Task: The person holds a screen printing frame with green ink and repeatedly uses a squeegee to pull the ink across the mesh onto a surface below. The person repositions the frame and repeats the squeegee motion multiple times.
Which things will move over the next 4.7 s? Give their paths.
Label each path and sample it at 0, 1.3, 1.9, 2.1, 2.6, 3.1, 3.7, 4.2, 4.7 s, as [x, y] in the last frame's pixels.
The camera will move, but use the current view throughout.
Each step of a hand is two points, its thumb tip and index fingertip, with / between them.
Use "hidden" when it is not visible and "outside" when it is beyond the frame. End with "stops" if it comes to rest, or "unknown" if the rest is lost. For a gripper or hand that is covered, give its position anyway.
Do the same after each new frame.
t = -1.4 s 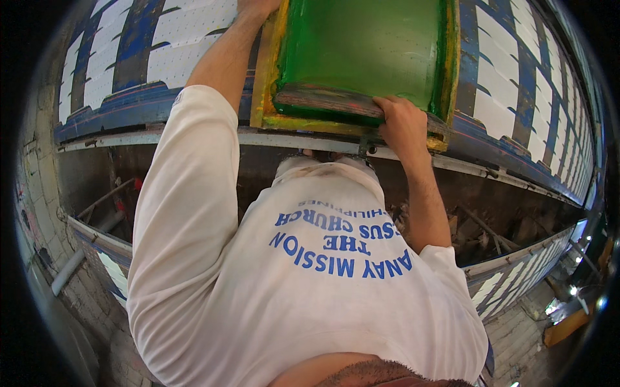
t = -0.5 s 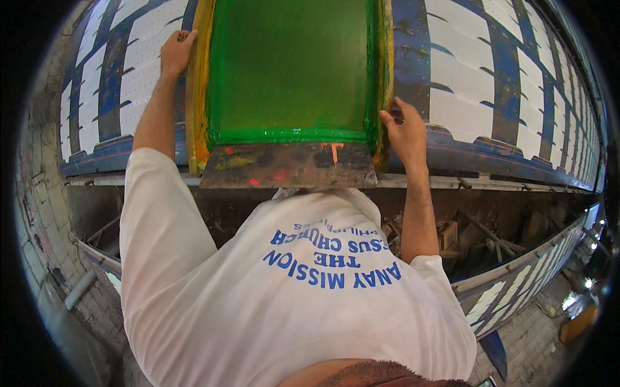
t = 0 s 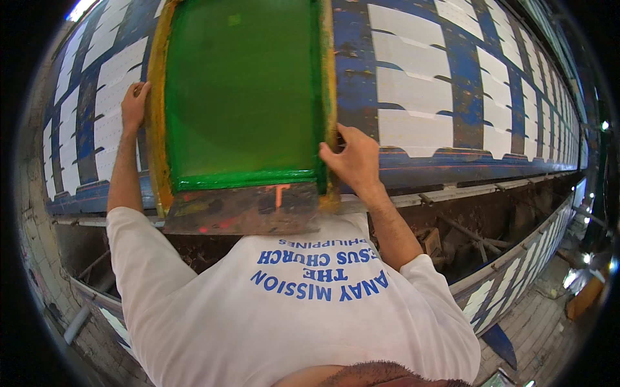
yellow screen printing frame with green mesh: [246, 85] [406, 91] [403, 101] [402, 100] [406, 103] [403, 89] [395, 89] [394, 89] [397, 96]
paint-stained wooden squeegee: [244, 210] [407, 189] [416, 181] [414, 176] [411, 173] [414, 69] [398, 12] outside [385, 6]
left hand: [148, 83]/[143, 85] [317, 49]/[295, 45] [330, 46]/[313, 47] [334, 46]/[318, 47] [339, 45]/[321, 47] [324, 46]/[314, 43] [318, 48]/[306, 56] stops
right hand: [323, 145]/[336, 136] [460, 140]/[466, 130] [436, 188]/[426, 171] [438, 183]/[427, 168] [436, 183]/[425, 164] [424, 77]/[415, 63] [404, 17]/[401, 13] [407, 7]/outside [395, 12]/[392, 6]

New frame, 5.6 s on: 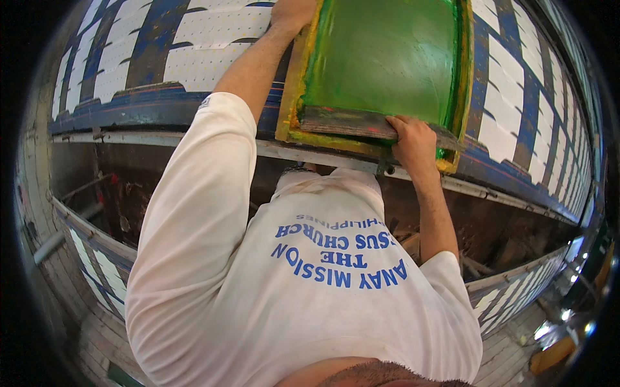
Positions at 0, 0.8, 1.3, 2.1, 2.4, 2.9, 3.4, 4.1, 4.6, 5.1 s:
yellow screen printing frame with green mesh: [384, 53] [386, 44] [386, 45] [379, 58] [386, 61] [388, 63] [377, 65] [392, 54] [398, 46] [463, 73]
paint-stained wooden squeegee: [380, 127] [407, 28] outside [413, 49] [406, 90] [378, 127] [380, 147] [366, 153] [364, 156] [440, 168]
left hand: outside outside/[291, 2] outside/[289, 6] outside/[290, 1] outside outside outside outside outside outside
right hand: [399, 136]/[389, 117] [424, 38]/[414, 25] outside [417, 55]/[418, 55] [412, 101]/[415, 98] [399, 138]/[387, 121] [388, 154]/[384, 140] [443, 125]/[458, 114] [450, 129]/[461, 115] [498, 142]/[505, 128]

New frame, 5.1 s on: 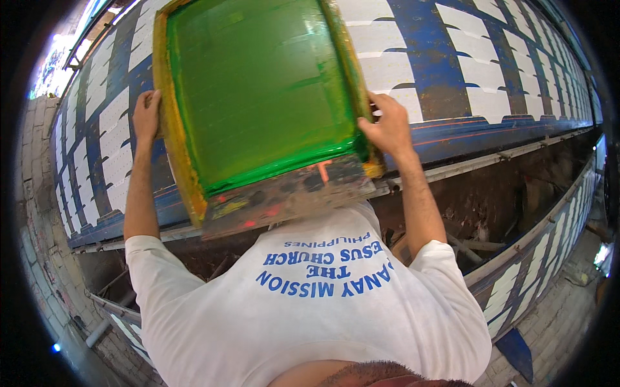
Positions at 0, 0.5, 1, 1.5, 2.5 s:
yellow screen printing frame with green mesh: [262, 82] [353, 75] [358, 82] [353, 93] [352, 89]
paint-stained wooden squeegee: [289, 196] [380, 177] [376, 178] [377, 171] [377, 160]
left hand: [157, 92]/[152, 93] [246, 61]/[232, 65] [251, 63]/[236, 65] [255, 58]/[245, 63] [264, 50]/[254, 57]
right hand: [362, 118]/[365, 93] [438, 117]/[440, 96] [435, 120]/[443, 101] [405, 179]/[387, 165] [403, 166]/[385, 147]

